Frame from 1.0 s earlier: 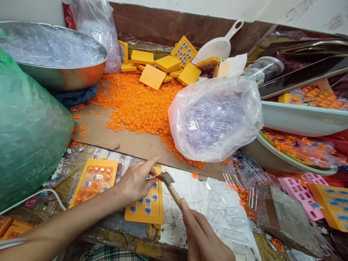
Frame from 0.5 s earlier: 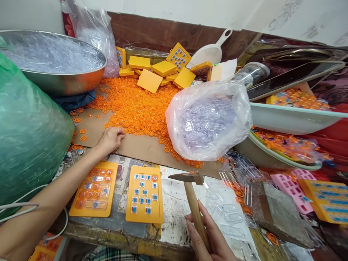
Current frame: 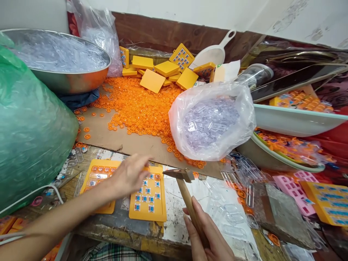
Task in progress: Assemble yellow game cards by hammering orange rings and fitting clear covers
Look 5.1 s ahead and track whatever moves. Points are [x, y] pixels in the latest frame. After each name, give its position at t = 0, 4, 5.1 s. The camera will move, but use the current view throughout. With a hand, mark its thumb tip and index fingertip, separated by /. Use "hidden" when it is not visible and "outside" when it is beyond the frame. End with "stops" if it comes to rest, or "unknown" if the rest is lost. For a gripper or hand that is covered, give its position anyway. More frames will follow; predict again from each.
wooden-handled hammer: [186, 196] hidden [169, 190]
left hand: [145, 166]/[151, 157] [137, 169]/[142, 158] [138, 175]/[144, 157]

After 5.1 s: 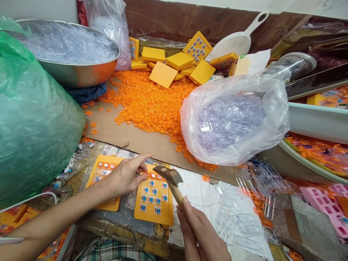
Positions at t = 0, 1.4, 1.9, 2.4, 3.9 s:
wooden-handled hammer: [177, 194] hidden hidden [201, 207] [192, 206]
left hand: [144, 174]/[151, 156] [165, 187]/[175, 174] [164, 186]/[174, 167] [147, 133]/[151, 133] [153, 160]/[157, 155]

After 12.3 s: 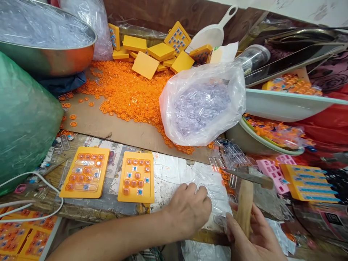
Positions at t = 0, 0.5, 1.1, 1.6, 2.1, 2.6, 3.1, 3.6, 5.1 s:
wooden-handled hammer: [245, 203] [258, 215] [239, 202] [241, 204] [182, 187] [156, 190] [148, 190] [165, 183] [172, 198]
left hand: [202, 207]/[202, 204] [207, 171]/[211, 174] [209, 181]/[209, 183] [194, 187]/[199, 184] [166, 213]/[180, 210] [124, 173]/[128, 162] [123, 171]/[131, 160] [126, 174]/[125, 155] [143, 195]/[131, 167]
right hand: [225, 209]/[248, 199] [234, 216]/[257, 207] [219, 207]/[236, 194] [217, 207]/[238, 195] [172, 202]/[181, 185] [163, 210]/[162, 188] [163, 213]/[154, 192] [161, 175]/[161, 159] [149, 202]/[148, 191]

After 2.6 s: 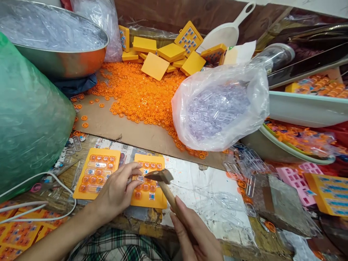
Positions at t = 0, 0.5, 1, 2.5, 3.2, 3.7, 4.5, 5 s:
wooden-handled hammer: [170, 197] [161, 197] [178, 190] [186, 207] stops
yellow game card: [148, 182] [148, 181] [148, 183] [153, 181] [160, 192] [160, 196] [157, 198] [161, 195]
clear plastic cover strip: hidden hidden hidden [156, 202] [163, 216] [164, 219] [159, 221] [162, 220]
left hand: [135, 178]/[139, 166] [134, 176]/[142, 165] [138, 179]/[136, 159] [157, 203]/[141, 171] [162, 207]/[146, 183] [161, 206]/[154, 186] [148, 196]/[150, 182] [154, 189]/[154, 181]
right hand: [177, 220]/[177, 197] [177, 223]/[169, 200] [173, 181]/[172, 164] [163, 210]/[162, 199] [194, 220]/[194, 205] [209, 198]/[200, 180] [166, 195]/[165, 187] [163, 190]/[175, 168]

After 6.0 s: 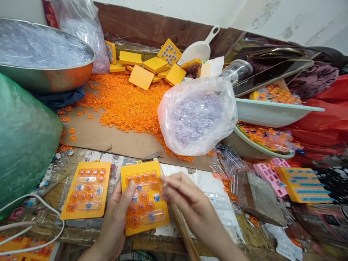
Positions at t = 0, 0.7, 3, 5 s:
wooden-handled hammer: [177, 214] [177, 214] [168, 185] [194, 188]
yellow game card: [145, 197] [145, 199] [92, 192] [92, 192]
yellow game card: [141, 77] [141, 77] [154, 81] [154, 192]
clear plastic cover strip: [162, 186] [150, 205] hidden hidden
left hand: [135, 179]/[133, 172] [139, 200]/[137, 190] [147, 90]/[145, 91] [158, 187]/[166, 188]
right hand: [171, 182]/[160, 175] [157, 203]/[156, 177] [183, 206]/[175, 180] [178, 203]/[180, 198]

